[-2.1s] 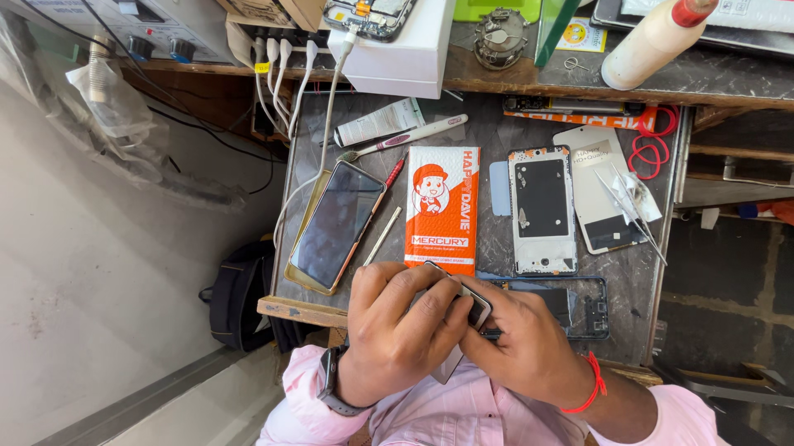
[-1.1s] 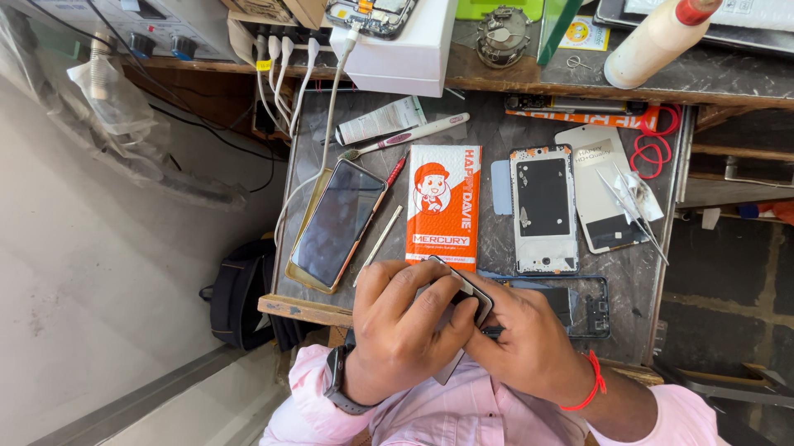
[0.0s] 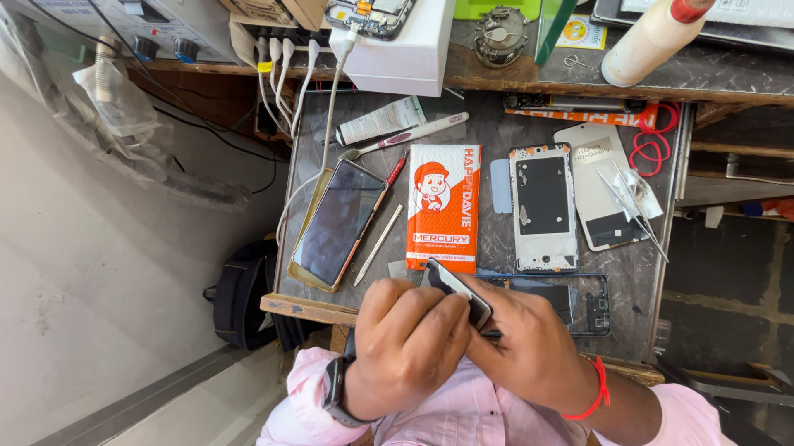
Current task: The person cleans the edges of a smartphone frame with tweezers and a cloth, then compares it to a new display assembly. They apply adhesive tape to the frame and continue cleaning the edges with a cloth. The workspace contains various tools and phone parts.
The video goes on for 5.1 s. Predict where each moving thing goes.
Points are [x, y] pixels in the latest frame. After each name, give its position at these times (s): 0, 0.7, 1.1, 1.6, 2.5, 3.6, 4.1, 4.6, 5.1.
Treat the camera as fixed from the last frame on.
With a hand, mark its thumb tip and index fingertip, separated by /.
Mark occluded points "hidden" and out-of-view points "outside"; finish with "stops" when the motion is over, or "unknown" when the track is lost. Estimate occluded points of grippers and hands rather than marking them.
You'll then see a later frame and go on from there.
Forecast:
left hand: [462, 309]/[461, 294] [463, 320]/[460, 315] [461, 310]/[460, 308] [463, 304]/[461, 295] [454, 310]/[455, 309] [454, 309]/[438, 290] [456, 303]/[445, 297] [447, 301]/[432, 299] [433, 298]/[422, 300]
right hand: [459, 329]/[453, 269] [474, 335]/[462, 261] [479, 336]/[456, 263] [474, 332]/[459, 260] [473, 342]/[454, 268] [469, 322]/[451, 274] [465, 323]/[451, 278] stops

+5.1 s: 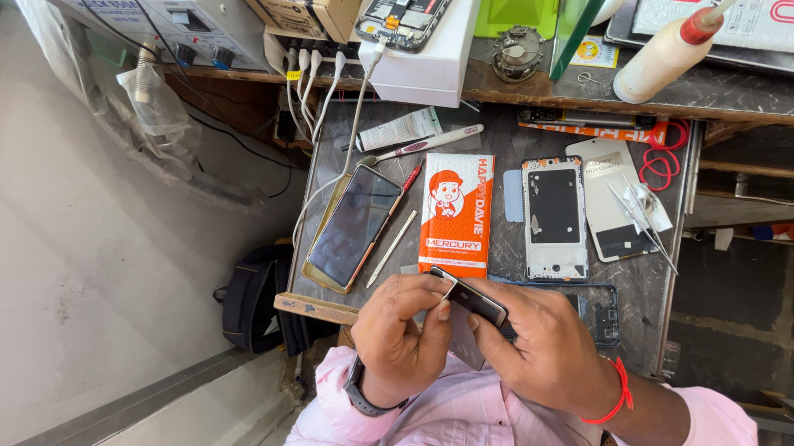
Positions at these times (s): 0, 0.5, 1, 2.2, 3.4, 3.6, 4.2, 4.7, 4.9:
left hand: [445, 295]/[435, 297] [457, 298]/[445, 297] [462, 299]/[450, 298] [472, 307]/[467, 299] [478, 304]/[471, 297] [479, 309]/[476, 298] [471, 311]/[480, 296] stops

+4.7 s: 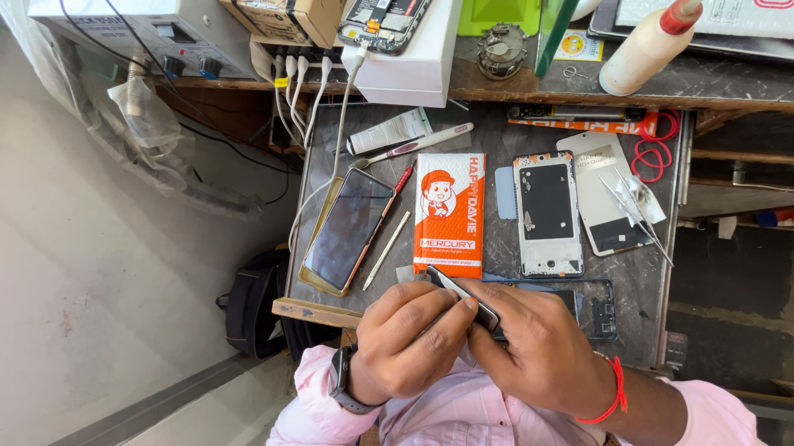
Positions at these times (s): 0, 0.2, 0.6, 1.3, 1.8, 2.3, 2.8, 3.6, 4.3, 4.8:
left hand: [461, 312]/[467, 298] [460, 312]/[464, 296] [461, 317]/[466, 296] [442, 308]/[454, 292] [430, 310]/[447, 291] [435, 308]/[450, 291] [452, 335]/[486, 299] [426, 299]/[451, 256] [445, 296]/[443, 281] [437, 305]/[457, 281]
right hand: [472, 330]/[458, 274] [471, 331]/[457, 275] [469, 330]/[455, 275] [466, 330]/[455, 282] [465, 329]/[454, 280] [468, 328]/[457, 280] [481, 313]/[469, 266] [484, 305]/[470, 265] [476, 312]/[468, 272] [476, 316]/[468, 274]

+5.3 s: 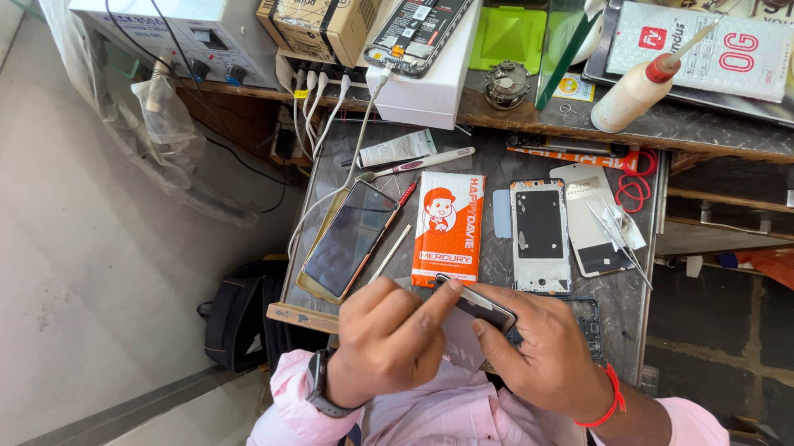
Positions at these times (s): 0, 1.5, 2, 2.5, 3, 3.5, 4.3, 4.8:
phone display assembly with metallic back: [464, 325] [459, 327] [459, 324] [502, 296] [437, 236] [438, 219] stops
white phone frame with black center: [541, 237] [541, 237] [541, 237] [541, 237] [541, 237] [541, 237] [539, 227] [569, 234]
left hand: [428, 314]/[455, 278] [423, 323]/[445, 305] [450, 345]/[470, 326] [443, 317]/[435, 265] [421, 243]/[420, 224] [427, 233]/[408, 201] [506, 258]/[504, 220] [519, 262]/[522, 233]
right hand: [478, 324]/[471, 284] [475, 336]/[460, 298] [475, 336]/[459, 298] [519, 290]/[507, 258] [540, 246]/[551, 201] [602, 282]/[611, 276] [550, 255]/[579, 206] [555, 265]/[548, 227]

